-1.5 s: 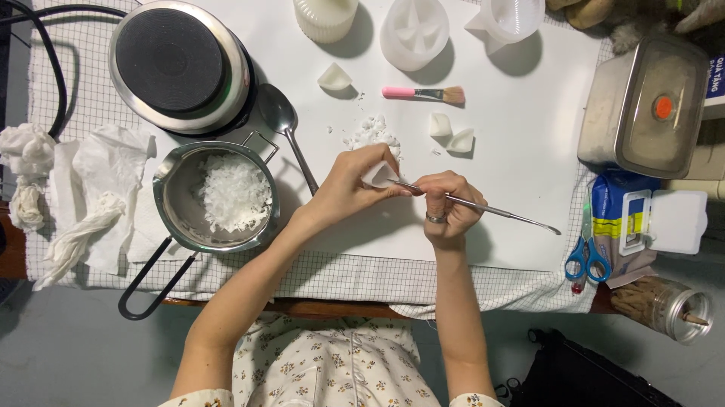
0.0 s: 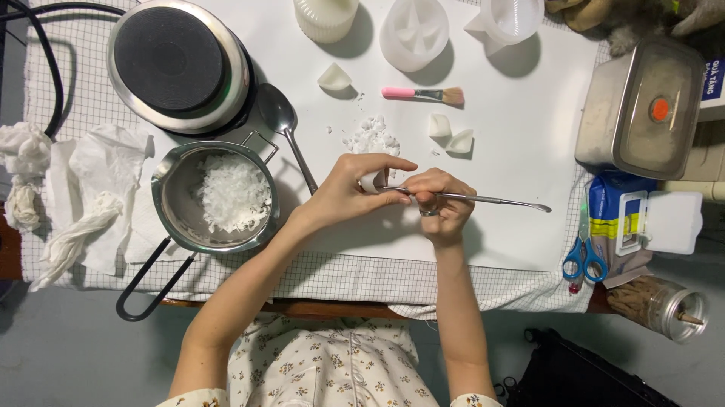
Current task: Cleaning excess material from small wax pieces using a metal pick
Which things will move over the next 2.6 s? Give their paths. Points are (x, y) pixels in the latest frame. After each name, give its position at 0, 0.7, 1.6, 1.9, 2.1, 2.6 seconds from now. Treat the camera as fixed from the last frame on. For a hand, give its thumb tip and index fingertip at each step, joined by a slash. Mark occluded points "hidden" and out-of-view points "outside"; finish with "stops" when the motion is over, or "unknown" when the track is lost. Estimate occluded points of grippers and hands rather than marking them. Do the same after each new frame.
left hand: (408, 204)/(414, 169) (406, 204)/(413, 165) (407, 208)/(414, 162) (415, 217)/(422, 176) (412, 213)/(420, 169) (407, 211)/(416, 168)
right hand: (420, 196)/(410, 192) (432, 195)/(419, 194) (424, 201)/(414, 196) (427, 204)/(416, 195) (434, 204)/(421, 195) (424, 194)/(416, 195)

